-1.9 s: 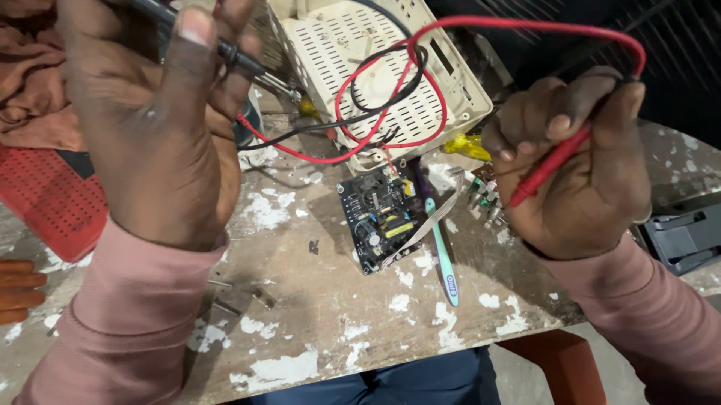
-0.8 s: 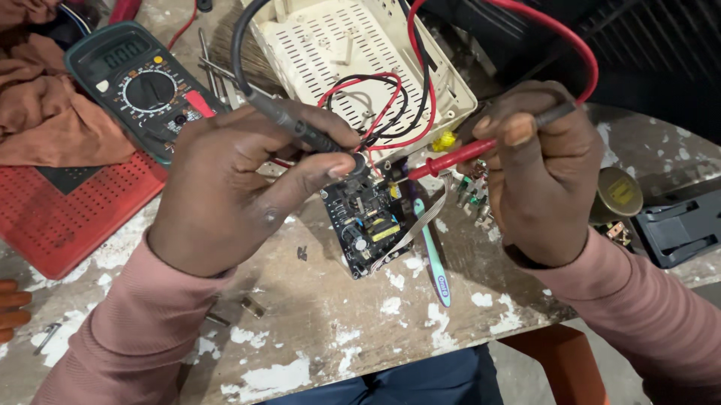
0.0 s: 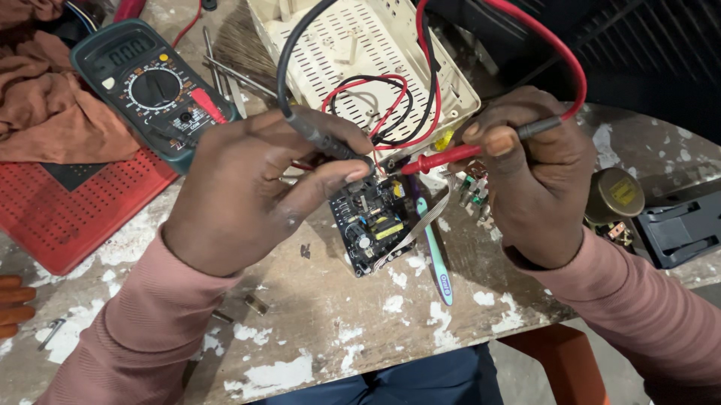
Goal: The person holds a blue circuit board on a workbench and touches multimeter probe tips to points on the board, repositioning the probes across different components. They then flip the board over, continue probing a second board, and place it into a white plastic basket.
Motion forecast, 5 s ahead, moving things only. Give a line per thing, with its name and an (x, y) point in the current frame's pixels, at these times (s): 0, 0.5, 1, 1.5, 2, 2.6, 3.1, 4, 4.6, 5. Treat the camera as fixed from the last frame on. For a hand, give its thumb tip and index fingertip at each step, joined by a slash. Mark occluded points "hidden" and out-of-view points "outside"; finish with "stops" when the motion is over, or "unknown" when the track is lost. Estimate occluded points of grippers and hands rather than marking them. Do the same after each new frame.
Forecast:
red multimeter probe: (472, 151) (473, 152) (475, 152) (476, 152) (476, 152) (477, 152) (479, 152) (477, 154) (476, 170) (473, 184)
right hand: (495, 138)/(477, 135) (499, 144)/(481, 138) (499, 143)/(484, 143) (502, 143)/(487, 139) (501, 144)/(486, 137) (500, 145)/(491, 138) (503, 146)/(490, 136) (496, 149)/(490, 139) (500, 172)/(487, 152) (492, 176)/(477, 167)

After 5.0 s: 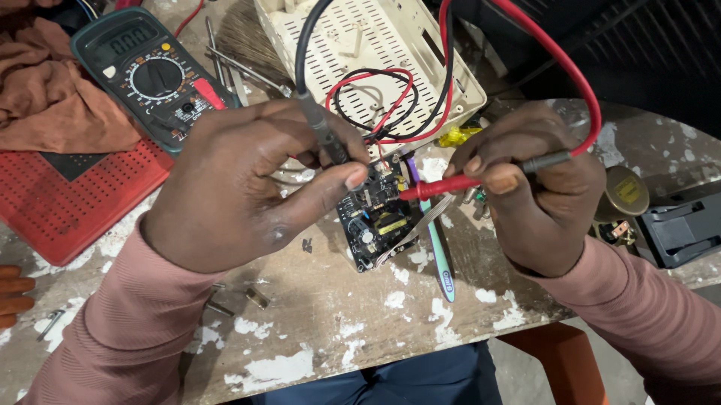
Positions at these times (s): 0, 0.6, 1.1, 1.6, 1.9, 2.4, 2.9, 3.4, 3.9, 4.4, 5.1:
red multimeter probe: (471, 180) (462, 187) (467, 194) (442, 214) (429, 226) (96, 29) hidden hidden hidden hidden hidden
black multimeter probe: (331, 142) (367, 160) (382, 197) (419, 207) (415, 218) (107, 54) hidden hidden hidden hidden hidden
dark circuit board with yellow transformer: (376, 216) (376, 216) (376, 216) (376, 216) (376, 216) (376, 216) (376, 216) (376, 216) (376, 216) (366, 211) (410, 122)
left hand: (363, 178)/(361, 156) (387, 205)/(379, 161) (399, 225)/(386, 176) (408, 245)/(389, 198) (405, 252)/(388, 211) (17, 54)/(38, 63) outside/(1, 60) outside outside/(4, 79) outside/(1, 66) outside
right hand: (489, 172)/(475, 164) (447, 211)/(468, 174) (445, 218)/(484, 161) (436, 227)/(457, 152) (433, 242)/(451, 172) (430, 177)/(466, 124) (374, 239)/(392, 136) (505, 175)/(545, 204) (401, 196)/(432, 174) (401, 194)/(413, 162) (427, 81)/(398, 44)

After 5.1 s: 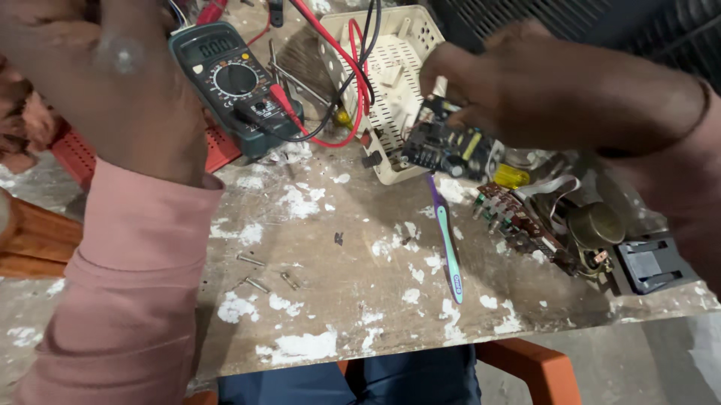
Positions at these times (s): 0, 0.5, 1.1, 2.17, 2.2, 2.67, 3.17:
dark circuit board with yellow transformer: (451, 142) (413, 127) (407, 119) (396, 31) stops
white slotted plastic basket: (397, 90) (397, 90) (397, 90) (378, 8) (374, 6) (326, 5) (324, 19)
left hand: outside/(130, 30) outside outside outside/(90, 3) outside/(84, 0) outside unknown
right hand: (460, 113)/(438, 81) (429, 94)/(399, 99) (433, 132)/(418, 117) (433, 91)/(431, 82) (427, 89)/(426, 79) (391, 64)/(387, 61) (378, 74)/(377, 49)

